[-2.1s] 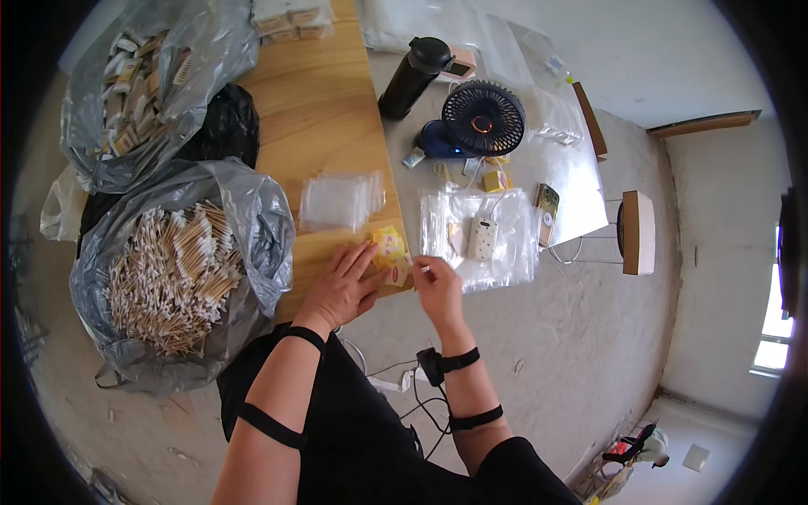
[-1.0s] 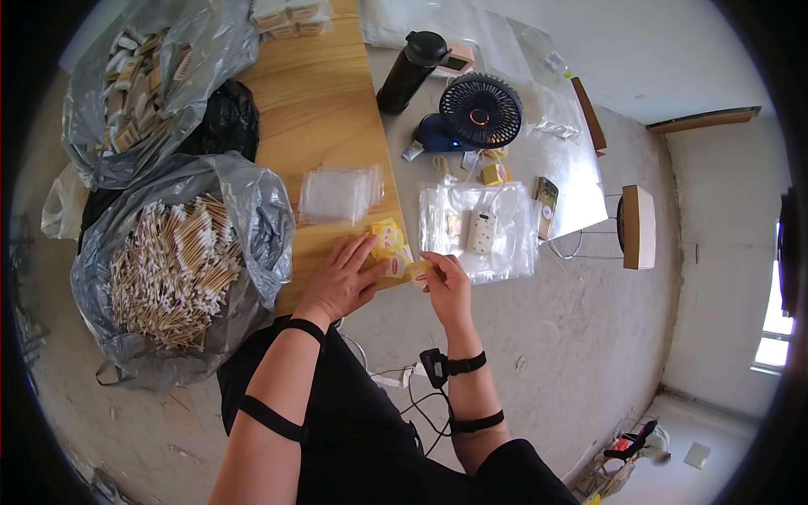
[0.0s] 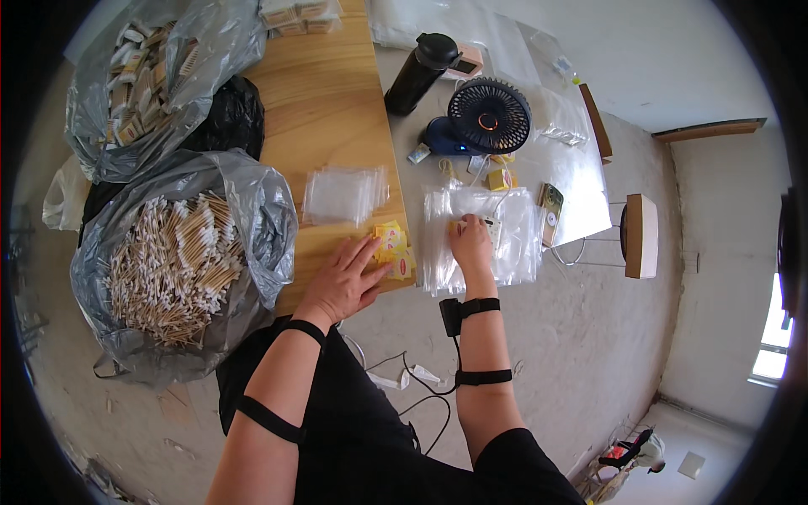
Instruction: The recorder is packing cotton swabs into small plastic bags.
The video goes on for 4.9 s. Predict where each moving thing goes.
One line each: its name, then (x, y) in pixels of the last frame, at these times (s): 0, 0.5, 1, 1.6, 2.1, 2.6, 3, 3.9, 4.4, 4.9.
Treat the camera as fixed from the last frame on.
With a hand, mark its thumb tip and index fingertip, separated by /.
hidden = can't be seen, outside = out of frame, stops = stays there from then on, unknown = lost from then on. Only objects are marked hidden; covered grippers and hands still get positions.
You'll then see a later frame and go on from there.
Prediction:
stack of yellow paper labels: (394, 249) (394, 249) (394, 249) (394, 249) (391, 242) (400, 270) (405, 279) (359, 254) (346, 252) (344, 254)
yellow paper label: (456, 229) (455, 236) (455, 246) (401, 262) hidden hidden hidden hidden hidden hidden
left hand: (375, 290)/(390, 265) (376, 289)/(390, 265) (375, 289)/(389, 266) (374, 289)/(393, 265) (376, 289)/(391, 267) (379, 295)/(395, 278) (379, 301)/(396, 284) (353, 256)/(354, 230) (342, 251)/(343, 230) (342, 253)/(339, 228)
right hand: (456, 230)/(464, 220) (461, 237)/(462, 225) (457, 244)/(459, 241) (401, 264)/(410, 255) (396, 246)/(393, 222) (405, 276)/(413, 258) (404, 283)/(419, 268) (368, 256)/(378, 246) (351, 254)/(356, 236) (350, 255)/(355, 237)

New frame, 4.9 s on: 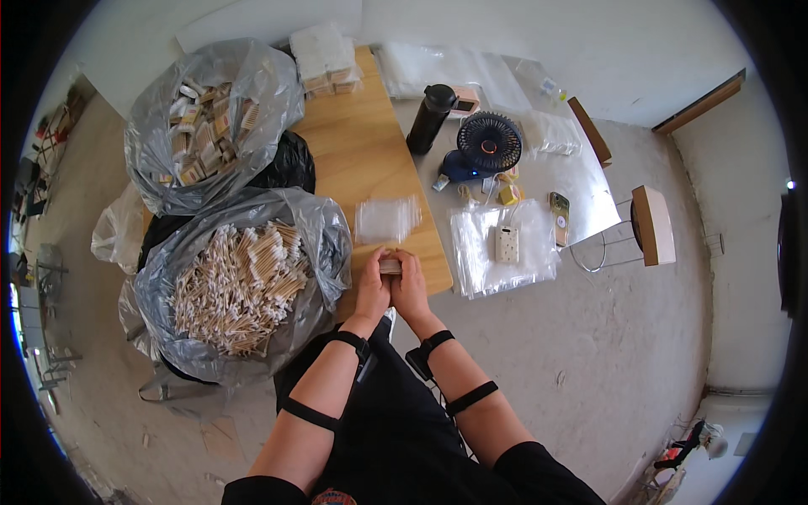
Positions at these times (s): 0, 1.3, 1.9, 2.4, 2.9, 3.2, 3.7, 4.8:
stack of yellow paper labels: (390, 266) (384, 263) (396, 260) (397, 177) (388, 171) stops
left hand: (387, 269)/(383, 247) (377, 258)/(377, 243) (341, 278)/(332, 255) (260, 281)/(242, 259) (266, 274)/(246, 255) (267, 271)/(246, 253) (251, 293)/(232, 271) unknown
right hand: (394, 270)/(397, 254) (380, 271)/(387, 256) (394, 258)/(395, 252) (400, 173)/(396, 169) (394, 166)/(398, 152) (341, 239)/(345, 223) (277, 275)/(282, 240) (289, 272)/(289, 240)

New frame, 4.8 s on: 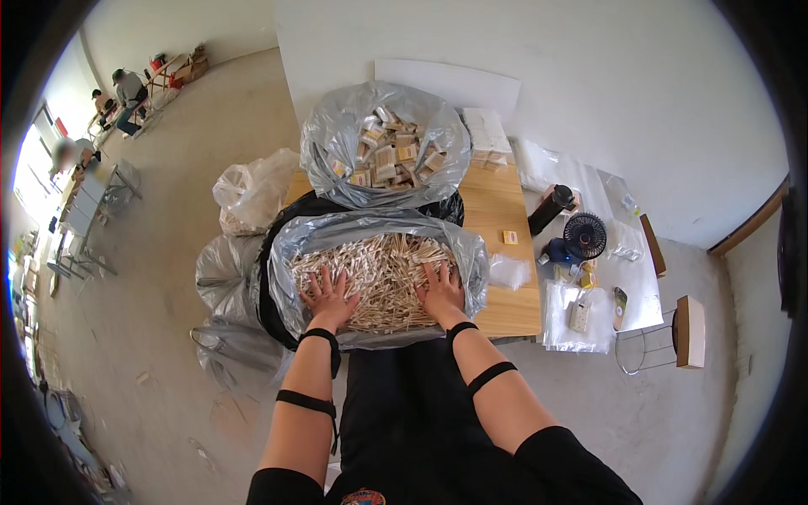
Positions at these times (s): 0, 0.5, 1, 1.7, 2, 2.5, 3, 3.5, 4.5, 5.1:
small clear plastic swab bag: hidden hidden hidden hidden hidden hidden hidden (379, 173) (405, 272) (401, 270)
bundle of cotton swabs: hidden hidden hidden hidden hidden hidden hidden (379, 173) (405, 272) (402, 267)
right hand: (418, 286)/(427, 262) (415, 287)/(426, 262) (415, 287)/(426, 261) (411, 295)/(416, 273) (413, 285)/(425, 261) (406, 285)/(419, 260) (413, 289)/(419, 262) (382, 191)/(382, 184) (411, 286)/(411, 278) (403, 290)/(405, 280)

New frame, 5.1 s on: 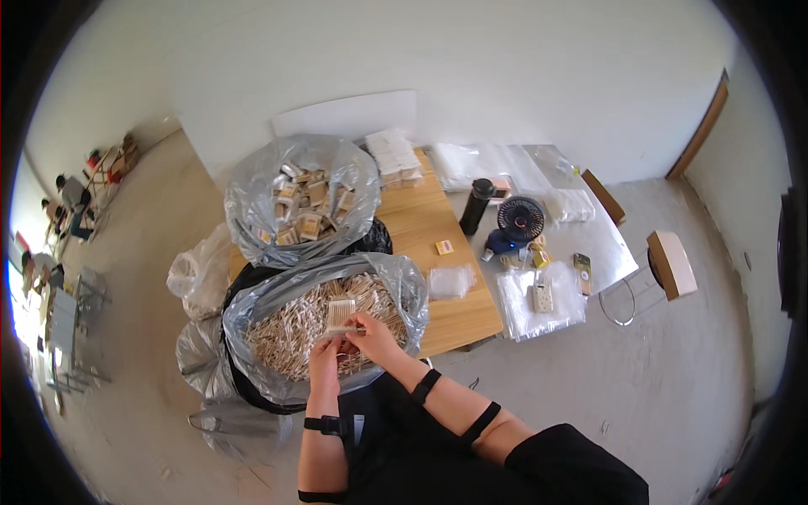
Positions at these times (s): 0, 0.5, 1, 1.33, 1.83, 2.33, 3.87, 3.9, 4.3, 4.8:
small clear plastic swab bag: (341, 317) (335, 330) (346, 323) (335, 317) (341, 329) (341, 323) (322, 338) (322, 340) (288, 339) (294, 350)
bundle of cotton swabs: (341, 313) (333, 326) (346, 319) (333, 312) (336, 324) (339, 320) (366, 314) (365, 316) (366, 305) hidden
yellow paper label: hidden hidden hidden hidden hidden (338, 324) (328, 337) (329, 339) (327, 337) (331, 331)
left hand: (334, 337)/(342, 339) (346, 338)/(343, 343) (352, 340)/(348, 344) (342, 336)/(338, 340) (346, 341)/(336, 341) (334, 331)/(326, 328) (300, 335)/(301, 346) (299, 335)/(300, 347) (270, 337)/(272, 344) (270, 348)/(275, 360)
right hand: (348, 334)/(348, 325) (355, 341)/(347, 331) (359, 339)/(358, 330) (354, 330)/(354, 322) (359, 324)/(355, 316) (363, 311)/(362, 301) (369, 298)/(377, 297) (369, 299)/(376, 293) (343, 336)/(346, 330) (337, 334)/(339, 328)

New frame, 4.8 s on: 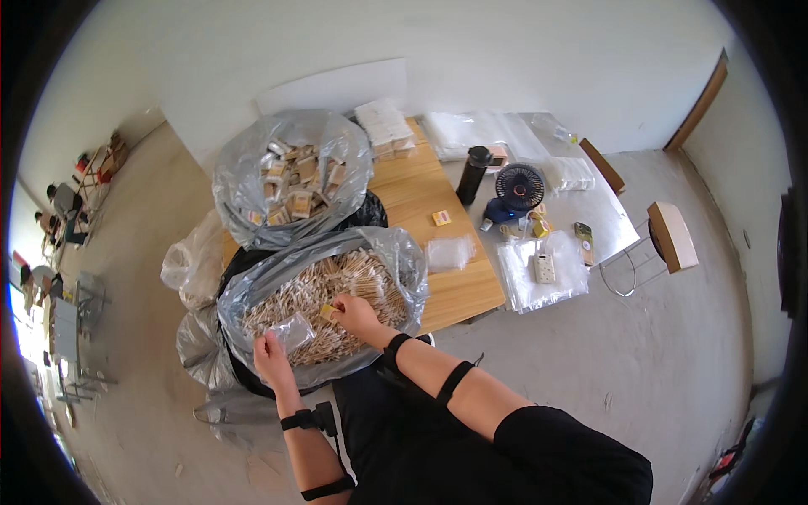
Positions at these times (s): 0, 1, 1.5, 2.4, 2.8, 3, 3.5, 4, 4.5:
small clear plastic swab bag: (292, 333) (379, 318) (448, 253) stops
yellow paper label: (328, 312) (483, 300) stops
small clear plastic swab bag: hidden hidden hidden (301, 213) (279, 214) (282, 229) (310, 301) (343, 307) (337, 320)
bundle of cotton swabs: hidden hidden hidden hidden (279, 214) (282, 229) (311, 298) (343, 307) (345, 310)
left hand: (267, 334)/(272, 345) (354, 306)/(358, 318) (321, 309)/(326, 315) (314, 223)/(300, 210) (279, 224)/(267, 216) (283, 237)/(273, 233) (311, 312)/(303, 310) (332, 317)/(322, 315) (342, 318)/(346, 322)
right hand: (335, 314)/(336, 308) (449, 303)/(458, 289) (458, 256)/(467, 242) (431, 269)/(434, 249) (420, 269)/(430, 249) (425, 270)/(437, 250) (411, 249)/(415, 235) (352, 299)/(354, 297) (350, 322)/(343, 315)

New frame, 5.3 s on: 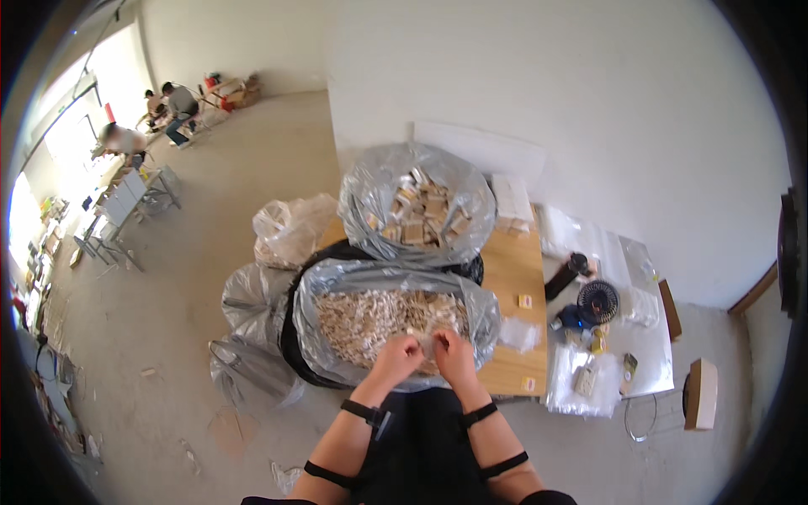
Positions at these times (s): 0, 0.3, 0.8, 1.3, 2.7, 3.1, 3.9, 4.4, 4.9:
small clear plastic swab bag: (425, 345) (424, 332) (423, 332) (419, 327) (405, 331) (377, 326) (378, 333) (410, 341) (445, 327)
bundle of cotton swabs: (423, 341) (423, 332) (423, 333) (424, 333) (439, 330) (438, 328) (446, 324) (446, 324) hidden
yellow paper label: hidden hidden hidden hidden hidden (429, 351) (513, 342) (524, 382) (533, 383)
left hand: (424, 350)/(417, 347) (411, 330)/(408, 332) (422, 336)/(417, 334) (402, 317)/(403, 318) (387, 315)/(385, 326) (361, 312)/(356, 316) (358, 318)/(357, 324) (393, 322)/(391, 329) (440, 338)/(437, 340)
right hand: (441, 342)/(440, 332) (442, 340)/(440, 328) (431, 325)/(433, 325) (440, 319)/(437, 317) (456, 313)/(457, 324) (443, 330)/(447, 323) (511, 352)/(510, 346) (519, 391)/(522, 382) (510, 353)/(521, 342)

